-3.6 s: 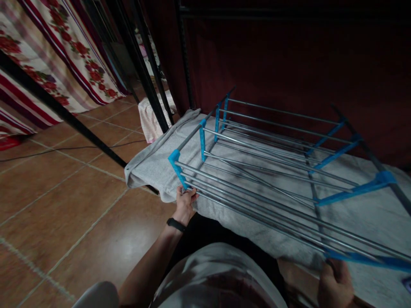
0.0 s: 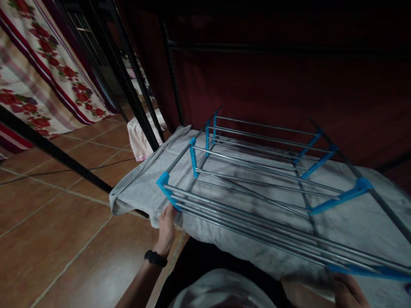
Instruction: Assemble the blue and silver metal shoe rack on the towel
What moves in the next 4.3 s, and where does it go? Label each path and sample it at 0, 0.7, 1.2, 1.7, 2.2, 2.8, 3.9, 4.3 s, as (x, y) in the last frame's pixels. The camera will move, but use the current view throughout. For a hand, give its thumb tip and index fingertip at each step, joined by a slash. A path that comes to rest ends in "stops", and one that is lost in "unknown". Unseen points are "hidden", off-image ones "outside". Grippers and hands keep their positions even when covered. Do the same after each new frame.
blue and silver metal shoe rack: (258, 184) (262, 174) (267, 162) (267, 162) (278, 154) (279, 154) (276, 155) (263, 159)
left hand: (173, 204)/(176, 205) (147, 180)/(145, 179) (239, 146)/(234, 147) (289, 179)/(293, 176) (329, 186)/(334, 188) (334, 183)/(345, 183) (338, 184)/(345, 189) (346, 189)/(346, 191)

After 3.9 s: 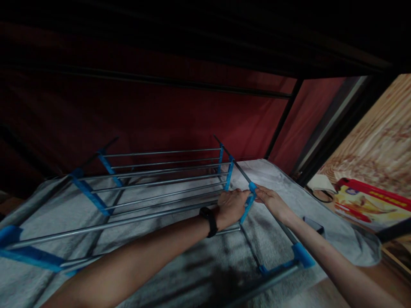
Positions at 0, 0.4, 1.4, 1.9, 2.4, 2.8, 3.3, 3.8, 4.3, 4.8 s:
blue and silver metal shoe rack: (175, 202) (166, 210) (171, 208) (173, 205) (173, 204) (173, 204) (173, 205) (177, 204) (165, 219) (165, 219)
left hand: (243, 200)/(249, 199) (249, 202)/(250, 201) (246, 200)/(242, 203) (245, 200)/(249, 198) (246, 199)/(249, 201) (245, 199)/(247, 204) (247, 199)/(247, 204) (235, 206)/(238, 200) outside outside
right hand: (253, 189)/(246, 188) (253, 191)/(248, 188) (252, 190)/(248, 192) (253, 189)/(248, 191) (253, 189)/(247, 192) (253, 189)/(248, 192) (253, 189)/(247, 190) (258, 190)/(253, 183) (208, 241)/(203, 233) (142, 255)/(133, 248)

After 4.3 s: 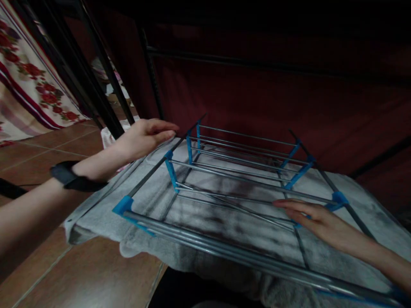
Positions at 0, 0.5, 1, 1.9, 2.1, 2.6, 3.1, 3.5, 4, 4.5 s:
silver metal rod: (234, 205) (229, 202) (225, 195) (223, 196) (223, 196) (223, 196) (223, 196) (225, 199) (228, 197) (225, 200)
left hand: (176, 133)/(179, 131) (157, 180)/(160, 175) (176, 185)/(180, 173) (175, 177)/(177, 174) (175, 177)/(178, 174) (178, 176)/(179, 174) (178, 175)/(179, 175) (178, 175)/(180, 173) (175, 177)/(177, 170) (177, 187)/(178, 180)
right hand: (287, 212)/(275, 206) (215, 198)/(208, 191) (217, 193)/(203, 188) (207, 188)/(206, 186) (208, 189)/(206, 186) (208, 188)/(206, 186) (207, 187)/(205, 184) (206, 187)/(202, 179) (273, 212)/(263, 209) (273, 232)/(265, 224)

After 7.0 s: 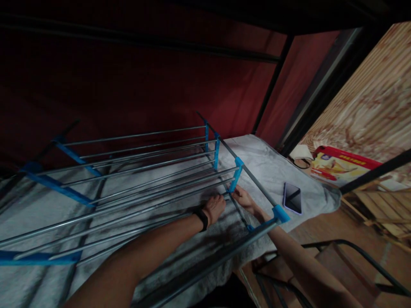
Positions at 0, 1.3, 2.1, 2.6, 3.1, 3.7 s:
blue and silver metal shoe rack: (167, 188) (167, 188) (167, 189) (151, 203) stops
left hand: (218, 209)/(223, 206) (232, 191)/(233, 189) (232, 190)/(232, 192) unknown

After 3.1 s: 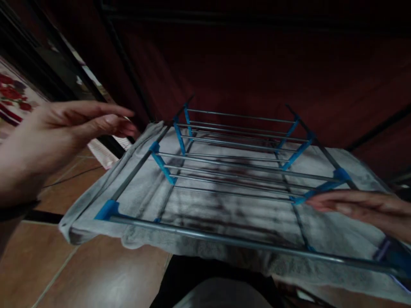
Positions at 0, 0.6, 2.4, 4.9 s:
blue and silver metal shoe rack: (234, 173) (228, 168) stops
left hand: (104, 117)/(130, 118) (174, 191)/(176, 183) (176, 186)/(178, 183) (164, 180)/(168, 174)
right hand: (317, 210)/(295, 197) (203, 196)/(194, 189) (192, 188)/(184, 183) (189, 191)/(183, 196)

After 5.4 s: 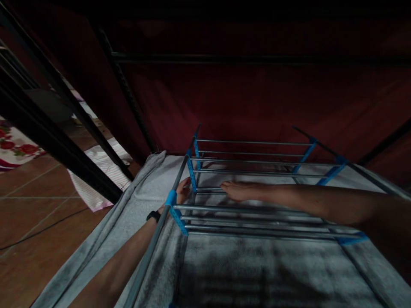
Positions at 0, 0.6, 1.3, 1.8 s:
left hand: (191, 189)/(190, 181) (197, 185)/(197, 180) stops
right hand: (229, 194)/(221, 192) (209, 188)/(209, 189) (207, 186)/(209, 187) (207, 185)/(208, 186)

